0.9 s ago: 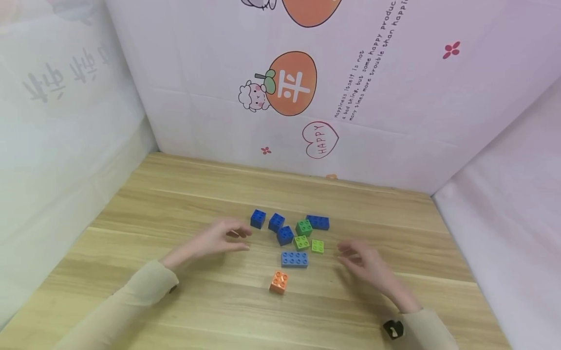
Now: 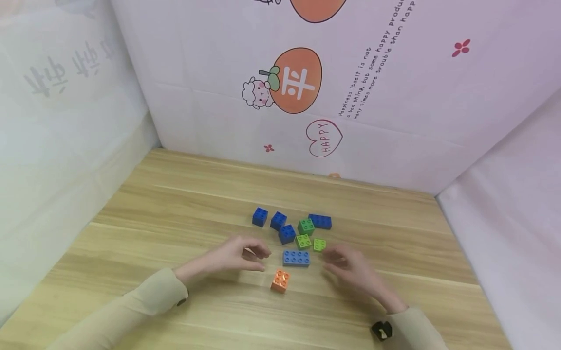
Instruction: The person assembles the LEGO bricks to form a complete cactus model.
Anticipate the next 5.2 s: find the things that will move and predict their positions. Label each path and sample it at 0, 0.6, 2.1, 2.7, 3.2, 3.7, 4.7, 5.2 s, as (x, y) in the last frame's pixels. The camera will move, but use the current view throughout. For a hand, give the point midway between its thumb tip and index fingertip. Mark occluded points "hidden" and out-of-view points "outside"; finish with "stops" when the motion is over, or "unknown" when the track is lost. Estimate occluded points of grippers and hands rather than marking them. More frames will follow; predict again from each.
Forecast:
orange square brick: (280, 281) (280, 281) (281, 278) (280, 276) (281, 273) stops
left hand: (273, 262) (280, 273) (284, 278) (283, 274) (284, 274) (284, 270) stops
right hand: (328, 261) (317, 261) (307, 262) (308, 263) (313, 264) (317, 260) (309, 264) (306, 267)

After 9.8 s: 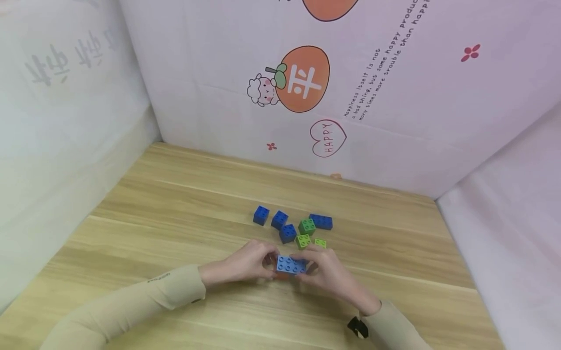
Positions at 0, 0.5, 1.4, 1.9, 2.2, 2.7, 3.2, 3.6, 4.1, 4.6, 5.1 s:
right hand: (299, 268) (299, 268) (298, 269) (298, 269) (299, 269) (300, 268) (302, 267) (313, 253) (319, 242) (317, 241) (313, 242)

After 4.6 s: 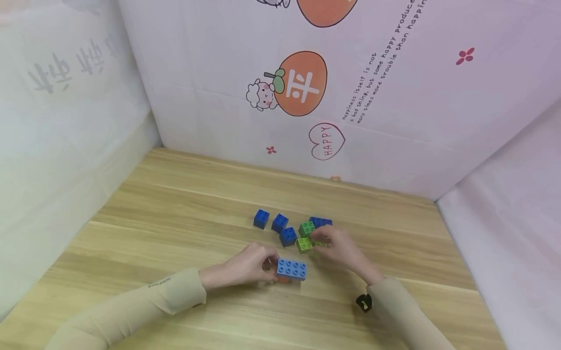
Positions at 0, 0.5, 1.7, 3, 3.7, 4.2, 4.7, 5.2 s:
lime green square brick: (305, 244) (304, 245) (306, 247) (302, 253) (292, 261) (288, 264) stops
right hand: (317, 244) (314, 244) (314, 246) (310, 254) (301, 264) (297, 266) stops

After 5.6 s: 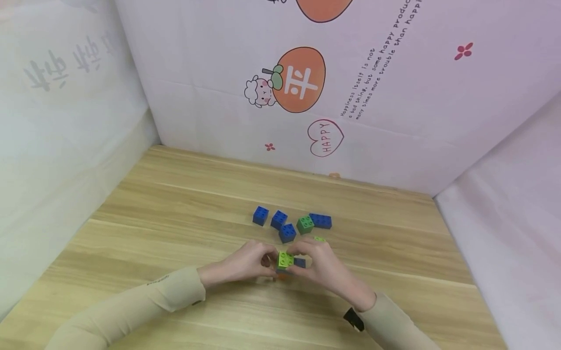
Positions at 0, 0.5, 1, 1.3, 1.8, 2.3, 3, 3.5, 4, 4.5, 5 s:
right hand: (292, 262) (291, 264) (292, 264) (292, 264) (292, 263) (293, 263) (293, 263) (294, 262) (312, 243) (325, 228) (332, 221)

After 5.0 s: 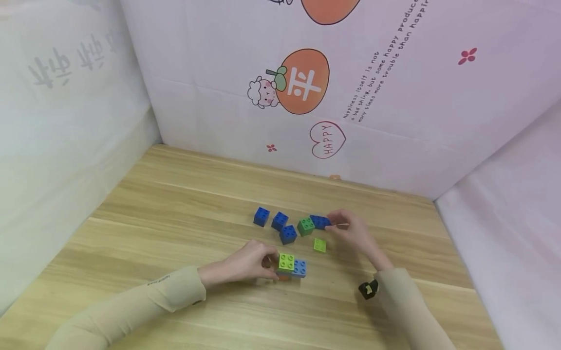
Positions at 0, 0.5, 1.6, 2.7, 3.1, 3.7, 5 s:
dark blue long brick: (321, 222) (322, 223) (322, 222) (327, 227) (327, 232) (329, 234) (314, 240)
right hand: (333, 223) (336, 220) (334, 224) (342, 229) (341, 233) (344, 237) (328, 243)

